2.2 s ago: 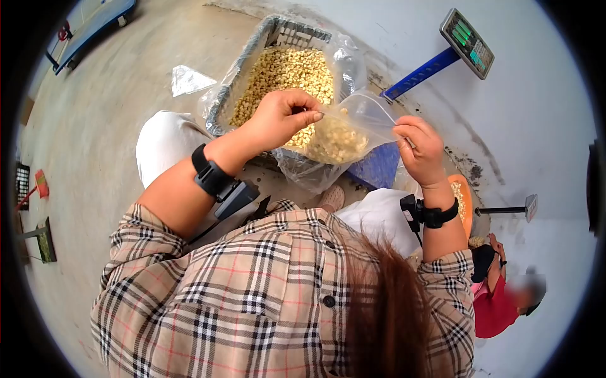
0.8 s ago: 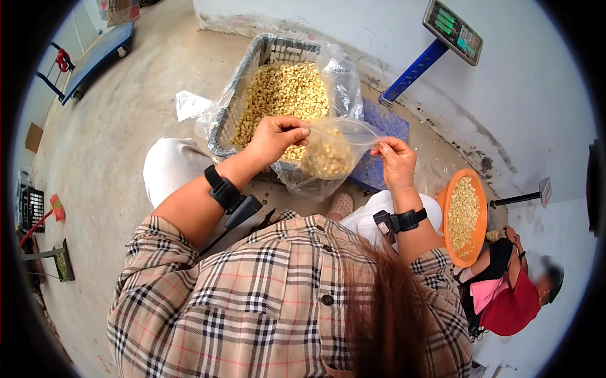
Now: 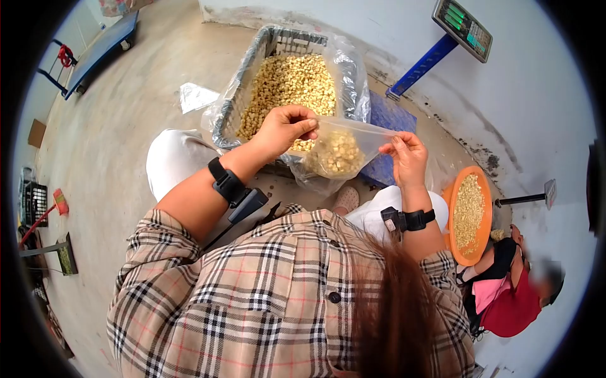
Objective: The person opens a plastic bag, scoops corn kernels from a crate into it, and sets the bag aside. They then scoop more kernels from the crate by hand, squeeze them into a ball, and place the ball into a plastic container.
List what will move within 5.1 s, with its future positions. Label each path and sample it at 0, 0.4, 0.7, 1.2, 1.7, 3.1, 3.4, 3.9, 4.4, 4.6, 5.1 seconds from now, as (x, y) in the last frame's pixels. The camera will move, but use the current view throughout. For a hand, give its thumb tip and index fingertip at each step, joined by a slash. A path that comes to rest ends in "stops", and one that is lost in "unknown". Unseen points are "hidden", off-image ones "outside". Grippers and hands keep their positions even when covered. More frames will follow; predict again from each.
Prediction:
clear zip bag of corn kernels: (339, 147) (342, 146) (343, 146) (344, 145) (345, 145) (343, 145) (345, 145) (344, 149) (348, 154) (351, 154) (354, 153)
left hand: (315, 120)/(316, 121) (316, 121)/(317, 122) (318, 119)/(320, 120) (319, 119)/(320, 120) (320, 119)/(320, 119) (317, 116)/(319, 117) (319, 122)/(319, 118) (365, 130)/(382, 103) (372, 135)/(368, 127) (376, 135)/(372, 128) (380, 132)/(375, 126)

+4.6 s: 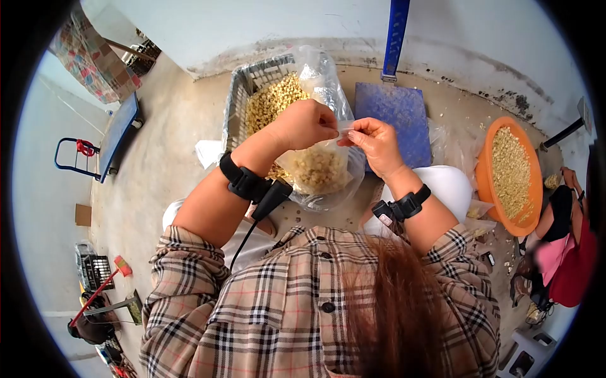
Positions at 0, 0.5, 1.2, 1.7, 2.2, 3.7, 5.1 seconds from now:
clear zip bag of corn kernels: (318, 163) (320, 162) (321, 163) (320, 163) (319, 159) (317, 156) (305, 172)
left hand: (334, 136)/(332, 130) (337, 131)/(332, 127) (336, 130)/(333, 125) (333, 132)/(330, 129) (315, 135)/(311, 132) (262, 150)/(267, 136) (286, 156)/(287, 154)
right hand: (350, 133)/(347, 131) (347, 129)/(344, 129) (345, 126)/(343, 127) (345, 128)/(342, 130) (346, 125)/(345, 129) (353, 123)/(352, 125) (293, 154)/(297, 149)

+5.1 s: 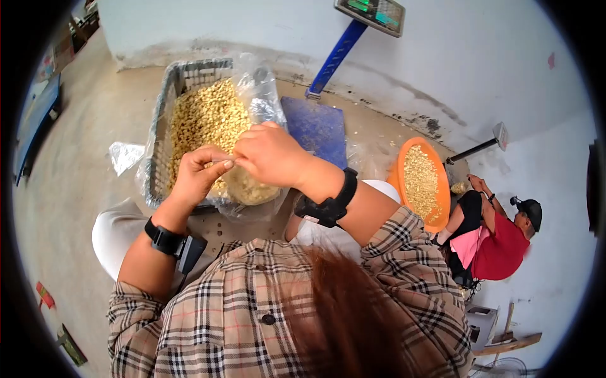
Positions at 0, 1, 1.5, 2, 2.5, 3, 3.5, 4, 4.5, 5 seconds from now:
clear zip bag of corn kernels: (250, 181) (249, 178) (247, 172) (250, 172) (262, 185) (259, 181) (260, 172) stops
left hand: (231, 165)/(232, 162) (221, 166)/(219, 170) (221, 154)/(224, 153) (224, 153)/(227, 152) (281, 161)/(284, 147) (280, 148)/(273, 146) (254, 154)/(250, 150) (222, 154)/(219, 151) (216, 155)/(215, 150) (213, 153)/(210, 150)
right hand: (240, 162)/(245, 158) (316, 149)/(317, 146) (289, 147)/(287, 146) (292, 147)/(291, 150) (293, 152)/(294, 152) (287, 144)/(284, 144) (287, 148)/(287, 152) stops

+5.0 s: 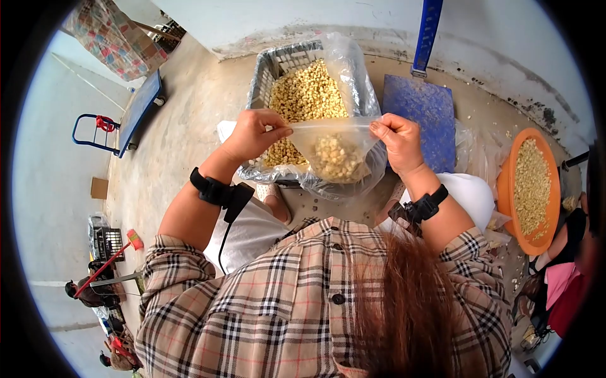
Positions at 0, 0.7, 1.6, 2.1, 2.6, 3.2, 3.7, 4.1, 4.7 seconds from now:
clear zip bag of corn kernels: (333, 150) (332, 150) (338, 153) (335, 155) (336, 153) (325, 153) (333, 100) (354, 83) (516, 164)
left hand: (287, 131)/(286, 128) (282, 132)/(283, 130) (299, 133)/(302, 132) (298, 137)/(301, 136) (299, 136)/(302, 136) (299, 135)/(301, 136) (281, 117)/(287, 109) (286, 112)/(293, 104) (293, 124)/(295, 118)
right hand: (373, 125)/(375, 133) (374, 125)/(374, 133) (356, 338)/(346, 364) (358, 374)/outside outside (331, 137)/(332, 125) (360, 80)/(363, 80) (372, 44)/(378, 45) (547, 161)/(548, 168)

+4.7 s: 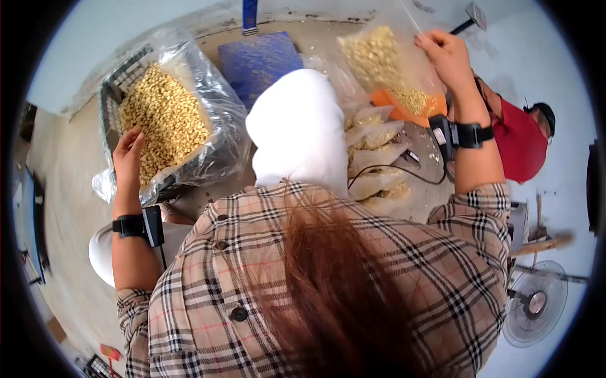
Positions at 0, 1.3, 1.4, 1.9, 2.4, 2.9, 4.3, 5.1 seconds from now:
clear zip bag of corn kernels: (381, 55) (405, 227) (403, 226) (400, 214) (403, 214) (403, 214) hidden hidden
empty clear plastic bag: hidden hidden hidden hidden hidden hidden (341, 71) (340, 13)
left hand: (140, 135)/(139, 129) (145, 139)/(144, 136) (144, 141)/(144, 137) (143, 150)/(143, 148) (143, 149)/(142, 146) (147, 150)/(145, 147) (144, 156)/(145, 158) (147, 124)/(145, 115)
right hand: (415, 38)/(419, 45) (425, 231)/(426, 235) (423, 228)/(424, 233) (410, 214)/(411, 220) (417, 220)/(417, 223) (425, 210)/(424, 216) (348, 83)/(357, 83) (372, 18)/(372, 9)

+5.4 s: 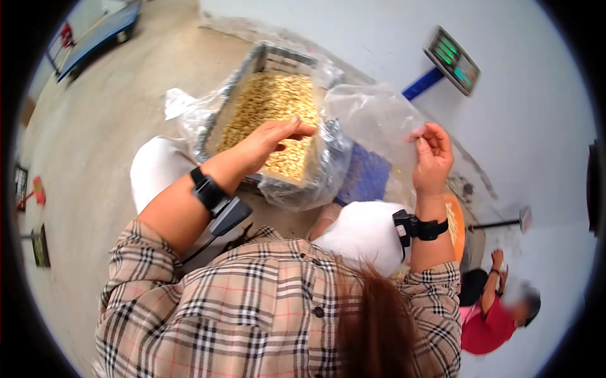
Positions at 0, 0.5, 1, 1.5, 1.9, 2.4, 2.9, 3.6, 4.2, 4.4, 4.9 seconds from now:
empty clear plastic bag: (374, 123) (303, 109) (334, 120) (333, 120) (328, 125) (330, 125) (333, 125) (331, 133) (322, 139) (321, 148) (345, 137)
left hand: (297, 116)/(313, 132) (279, 75)/(283, 81) (322, 122)/(315, 111) (321, 122)/(316, 105) (320, 125)/(315, 112) (312, 120)/(309, 110) (316, 119)/(311, 107) (304, 105)/(305, 107) (318, 121)/(315, 115) (329, 130)/(327, 123) (284, 101)/(291, 99)
right hand: (420, 139)/(426, 124) (344, 142)/(342, 122) (344, 135)/(357, 114) (351, 140)/(359, 129) (351, 142)/(352, 137) (403, 130)/(398, 129) (365, 143)/(363, 122) (365, 127)/(355, 126) (353, 133)/(365, 109) (327, 137)/(333, 127) (387, 131)/(382, 125)

